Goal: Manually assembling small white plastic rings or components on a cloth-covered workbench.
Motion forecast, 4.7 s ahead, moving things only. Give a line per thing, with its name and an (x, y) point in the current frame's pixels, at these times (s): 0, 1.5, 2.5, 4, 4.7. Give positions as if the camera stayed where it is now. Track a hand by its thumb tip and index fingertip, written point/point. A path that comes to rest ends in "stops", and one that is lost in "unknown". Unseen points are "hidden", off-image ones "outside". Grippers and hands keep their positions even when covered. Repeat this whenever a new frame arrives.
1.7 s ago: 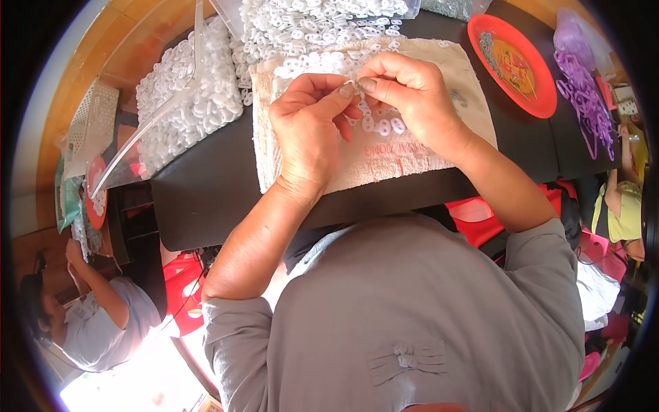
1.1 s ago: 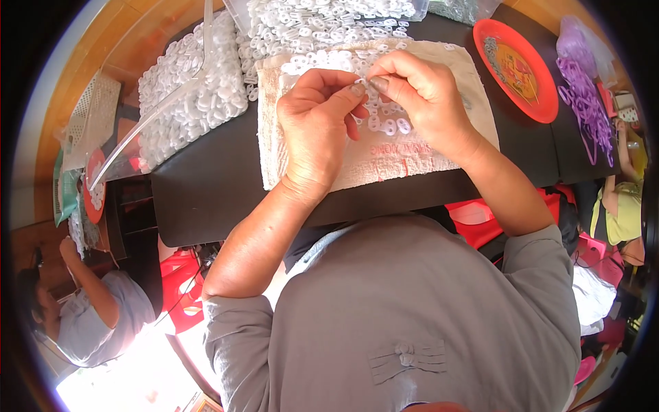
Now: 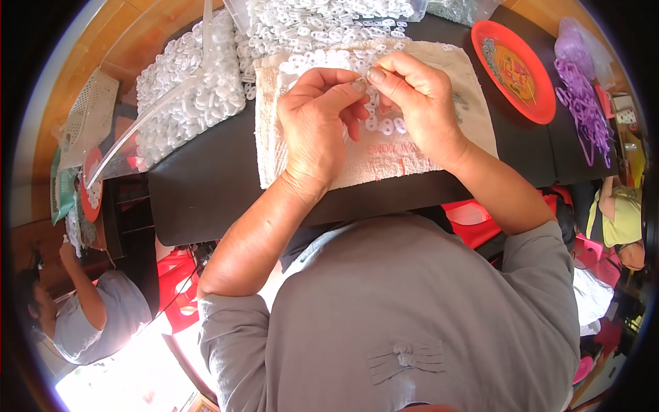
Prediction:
white plastic buckle cover: (372, 124) (372, 124) (372, 124) (364, 123) (379, 70)
left hand: (354, 85)/(354, 82) (347, 82)/(346, 77) (356, 82)/(360, 82) (336, 72)/(338, 74) (346, 77)/(346, 77)
right hand: (373, 76)/(373, 84) (379, 70)/(378, 69) (376, 81)/(380, 77) (374, 119)/(374, 116) (384, 73)/(389, 78)

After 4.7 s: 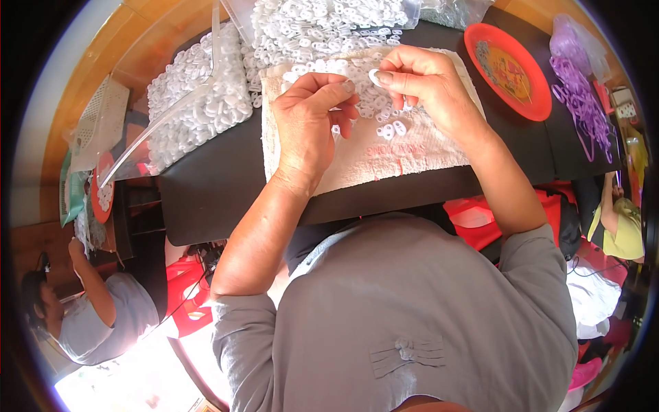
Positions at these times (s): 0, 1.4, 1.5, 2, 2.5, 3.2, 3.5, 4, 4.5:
white plastic buckle base: hidden (362, 87) (364, 87) (377, 104) (374, 110) (369, 100) (304, 79) hidden hidden
white plastic buckle cover: (375, 76) (367, 82) (370, 82) (377, 101) (375, 107) (370, 98) (305, 76) hidden hidden
left hand: (345, 84)/(345, 84) (358, 91)/(357, 87) (365, 92)/(360, 79) (384, 119)/(376, 92) (388, 121)/(374, 105) (385, 113)/(367, 95) (307, 79)/(287, 66) (219, 41)/(208, 30) (337, 62)/(334, 56)
right hand: (380, 79)/(385, 84) (376, 83)/(377, 92) (379, 82)/(381, 92) (382, 90)/(382, 108) (381, 100)/(382, 116) (376, 84)/(375, 104) (379, 91)/(374, 100) outside outside

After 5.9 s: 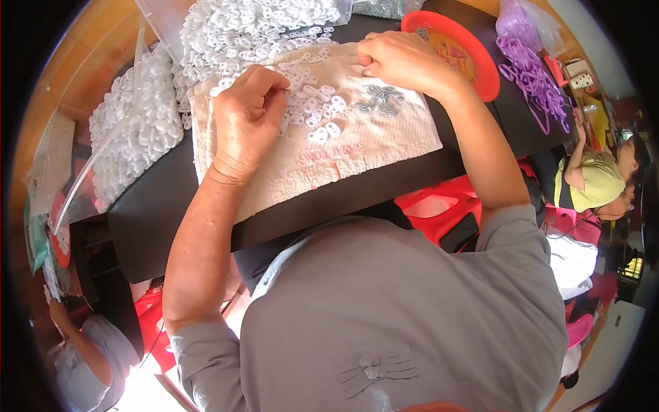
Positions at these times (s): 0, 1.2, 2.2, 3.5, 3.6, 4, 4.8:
white plastic buckle base: hidden (301, 88) (283, 82) (292, 77) (291, 75) (286, 71) (284, 75)
tiny metal spring: hidden (335, 83) (286, 82) (291, 80) (292, 76) (288, 73) hidden
left hand: (280, 95)/(282, 88) (297, 88)/(299, 87) (274, 80)/(285, 81) (289, 88)/(286, 80) (289, 85)/(286, 80) (281, 79)/(282, 77) (276, 78)/(278, 80)
right hand: (374, 63)/(371, 61) (347, 81)/(345, 74) (297, 77)/(299, 74) (300, 74)/(300, 73) (301, 74)/(300, 70) (298, 73)/(295, 68) (300, 71)/(301, 74)

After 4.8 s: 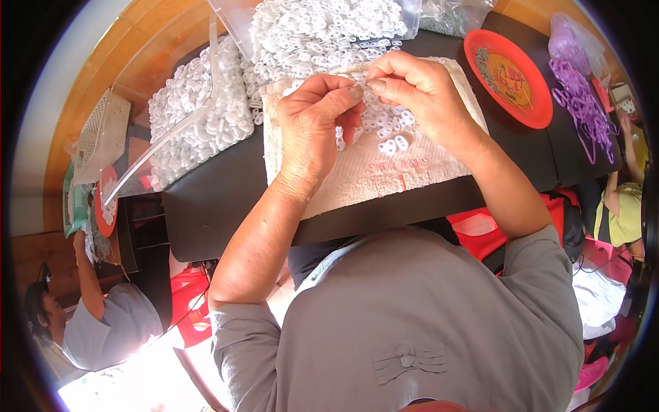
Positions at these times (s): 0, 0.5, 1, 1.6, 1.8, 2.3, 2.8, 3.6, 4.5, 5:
white plastic buckle cover: (402, 142) (402, 142) (402, 142) (402, 142) (402, 142) (402, 142) (402, 143) (370, 80) (358, 86) (377, 78)
right hand: (376, 86)/(376, 88) (375, 87)/(380, 89) (380, 90)/(388, 92) (371, 88)/(372, 93) (376, 81)/(376, 84) (373, 93)/(372, 94) (407, 130)/(415, 130) (376, 77)/(371, 76) (369, 88)/(366, 86) (381, 78)/(372, 71)

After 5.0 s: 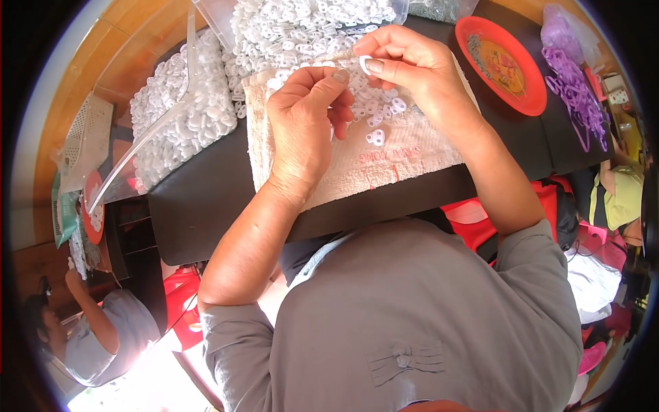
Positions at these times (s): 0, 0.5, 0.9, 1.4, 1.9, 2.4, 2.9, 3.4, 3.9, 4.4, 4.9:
white plastic buckle base: (344, 71) (345, 68) (348, 66) (360, 88) (360, 94) (368, 108) (366, 114) (368, 119) hidden hidden hidden
white plastic buckle cover: (366, 64) (360, 70) (357, 63) (364, 83) (364, 88) (371, 104) (368, 112) (372, 116) (379, 64) (412, 48) hidden
left hand: (339, 74)/(344, 80) (342, 76)/(344, 83) (347, 76)/(349, 78) (367, 103)/(359, 67) (369, 109)/(362, 72) (383, 123)/(367, 95) (382, 128)/(361, 108) (387, 139)/(367, 114) (372, 95)/(351, 61) (352, 86)/(345, 68) (364, 99)/(358, 83)
right hand: (370, 64)/(361, 57) (368, 71)/(354, 61) (367, 66)/(361, 70) (371, 78)/(374, 91) (369, 84)/(373, 96) (370, 94)/(379, 114) (370, 111)/(375, 124) (371, 113)/(378, 128) (379, 57)/(385, 75) (415, 46)/(423, 46) (419, 54)/(424, 52)

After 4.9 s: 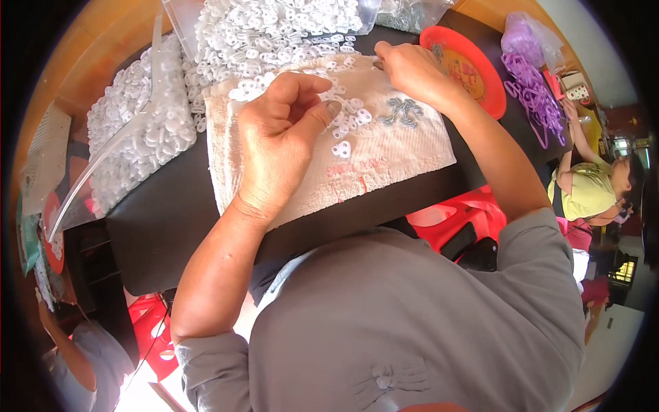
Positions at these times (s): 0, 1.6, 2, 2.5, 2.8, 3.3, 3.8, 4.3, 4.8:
white plastic buckle base: hidden (362, 111) (359, 119) (266, 74) (51, 109) hidden hidden hidden hidden
white plastic buckle cover: (378, 64) (362, 108) (359, 116) (266, 72) (52, 106) hidden hidden hidden hidden
white plastic buckle piece: (342, 149) (342, 149) (342, 149) (342, 149) (342, 149) (342, 149) (329, 154) (319, 143) (332, 104)
left hand: (332, 109)/(326, 93) (355, 123)/(356, 98) (362, 134)/(359, 110) (280, 84)/(256, 61) (73, 101)/(57, 94) (332, 136)/(331, 125) (323, 158)/(325, 150) (321, 147)/(327, 138) (330, 104)/(332, 113)
right hand: (382, 63)/(388, 61) (368, 100)/(375, 116) (363, 108)/(375, 127) (423, 42)/(412, 46) (501, 50)/(486, 44) (388, 117)/(389, 113) (386, 110)/(385, 108) (377, 113)/(367, 104) (353, 103)/(332, 87)

